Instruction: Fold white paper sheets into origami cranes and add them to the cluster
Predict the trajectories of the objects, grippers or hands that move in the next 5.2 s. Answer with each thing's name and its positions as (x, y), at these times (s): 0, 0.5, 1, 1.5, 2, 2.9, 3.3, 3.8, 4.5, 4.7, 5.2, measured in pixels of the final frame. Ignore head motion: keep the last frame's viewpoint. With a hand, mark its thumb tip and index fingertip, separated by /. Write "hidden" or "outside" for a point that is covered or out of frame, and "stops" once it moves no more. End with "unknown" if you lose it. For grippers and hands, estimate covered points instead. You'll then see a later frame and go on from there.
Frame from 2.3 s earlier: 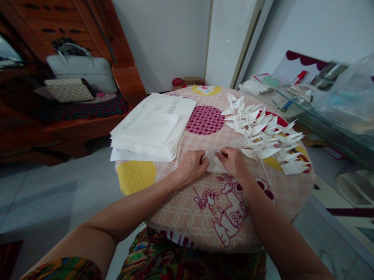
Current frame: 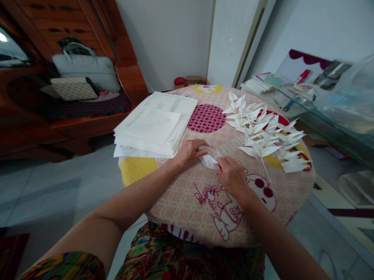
left hand: (211, 151)/(208, 149) (210, 157)/(213, 146) (202, 161)/(209, 161) unknown
right hand: (217, 164)/(217, 166) (217, 165)/(217, 168) (217, 164)/(217, 169) (216, 167)/(215, 169) (214, 166)/(214, 169) (217, 163)/(214, 163) (216, 165)/(214, 167) (217, 165)/(211, 158) (215, 167)/(213, 169) stops

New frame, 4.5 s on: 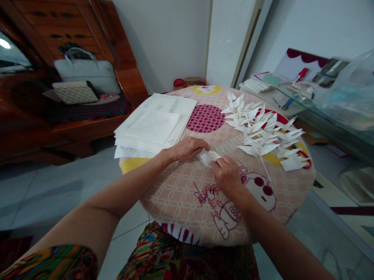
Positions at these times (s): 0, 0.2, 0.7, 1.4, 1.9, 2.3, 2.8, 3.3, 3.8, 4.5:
partly folded white paper: (208, 157) (208, 158) (211, 159) (212, 160) (212, 160) (212, 160) (211, 155) (211, 152) (211, 158) (215, 153)
left hand: (201, 149)/(208, 152) (203, 151)/(209, 152) (200, 158)/(211, 157) (202, 157)/(211, 157) (201, 157)/(208, 157) (201, 158)/(206, 156) (201, 155)/(209, 141) (203, 154)/(207, 138) (206, 158)/(209, 141) (213, 149)/(210, 138)
right hand: (214, 166)/(213, 169) (216, 166)/(213, 167) (216, 165)/(213, 167) (220, 164)/(221, 161) (222, 162)/(226, 164) (221, 163)/(223, 163) (222, 160)/(224, 159) (225, 159)/(224, 151) (220, 161)/(220, 158) (225, 155)/(225, 155)

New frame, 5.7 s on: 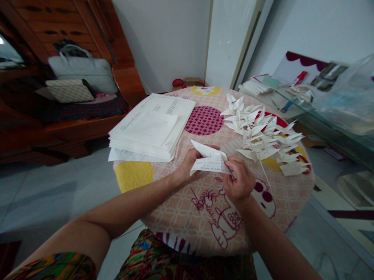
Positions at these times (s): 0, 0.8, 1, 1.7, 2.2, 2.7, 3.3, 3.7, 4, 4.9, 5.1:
partly folded white paper: (212, 159) (211, 160) (213, 161) (212, 159) (211, 157) (214, 160) (217, 159) (220, 160) (216, 162) (215, 168) (215, 168)
left hand: (218, 166)/(219, 152) (219, 166)/(221, 160) (220, 169)/(222, 162) (218, 161)/(218, 162) (215, 158)/(214, 159) (220, 164)/(219, 149) (219, 168)/(219, 151) (218, 171)/(224, 149) (216, 157)/(218, 156) (221, 158)/(214, 160) (222, 158)/(216, 160)
right hand: (228, 169)/(224, 164) (226, 166)/(224, 161) (228, 164)/(223, 162) (223, 164)/(221, 165) (222, 162)/(220, 165) (223, 159)/(223, 162) (226, 160)/(223, 159) (228, 159)/(228, 159) (228, 161)/(225, 159) (224, 162)/(223, 161) (223, 162)/(224, 162)

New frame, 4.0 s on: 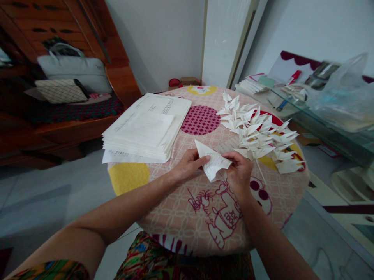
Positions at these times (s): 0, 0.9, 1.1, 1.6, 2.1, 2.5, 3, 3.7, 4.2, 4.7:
partly folded white paper: (213, 162) (211, 167) (211, 168) (214, 170) (213, 168) (209, 167) (212, 169) (213, 168) (210, 170) (207, 168)
left hand: (212, 157)/(215, 156) (217, 158)/(211, 160) (218, 158)/(212, 160) (219, 160)/(215, 162) (219, 166)/(217, 163) (210, 169)/(209, 150) (204, 169)/(208, 167) (210, 164)/(208, 160) (205, 161)/(204, 159) (205, 161)/(203, 155)
right hand: (224, 161)/(222, 158) (220, 162)/(219, 161) (219, 162)/(220, 162) (220, 163)/(221, 161) (219, 164)/(218, 162) (215, 163)/(215, 165) (216, 166)/(217, 160) (220, 170)/(217, 159) (215, 168)/(217, 169) (211, 179)/(208, 181)

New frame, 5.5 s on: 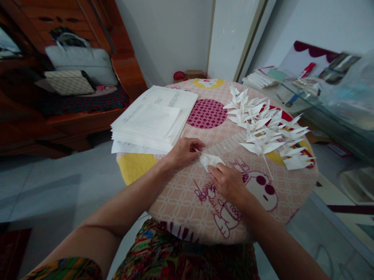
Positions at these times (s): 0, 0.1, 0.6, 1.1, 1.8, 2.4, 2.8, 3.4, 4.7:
left hand: (200, 155)/(205, 149) (199, 155)/(204, 150) (199, 153)/(204, 149) (203, 150)/(208, 147) (204, 155)/(206, 148) (206, 151)/(207, 143) (201, 155)/(204, 144) (198, 155)/(202, 145) (208, 168)/(216, 163)
right hand: (213, 174)/(209, 170) (213, 174)/(208, 168) (207, 172)/(208, 160) (205, 168)/(211, 164) (210, 172)/(206, 160) (206, 168)/(207, 160) (206, 173)/(205, 161) (209, 176)/(206, 172) (227, 171)/(217, 168)

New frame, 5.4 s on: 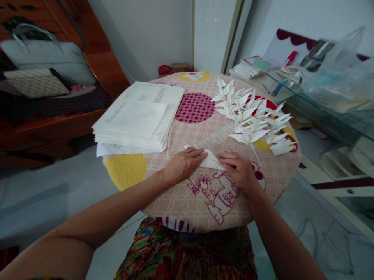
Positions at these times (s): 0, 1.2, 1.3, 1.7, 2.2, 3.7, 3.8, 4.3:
partly folded white paper: (210, 160) (199, 154) (198, 154) (196, 154) (196, 155) (207, 160) stops
left hand: (199, 162)/(207, 155) (186, 160)/(195, 155) (185, 159)/(193, 154) (182, 155)/(188, 150) (185, 146)/(187, 145) (198, 159)/(195, 158) stops
right hand: (226, 164)/(216, 162) (200, 177)/(198, 158) (200, 177)/(197, 158) (200, 176)/(196, 159) (202, 173)/(200, 153) (222, 167)/(217, 166) (219, 165)/(217, 166) (216, 164)/(217, 168)

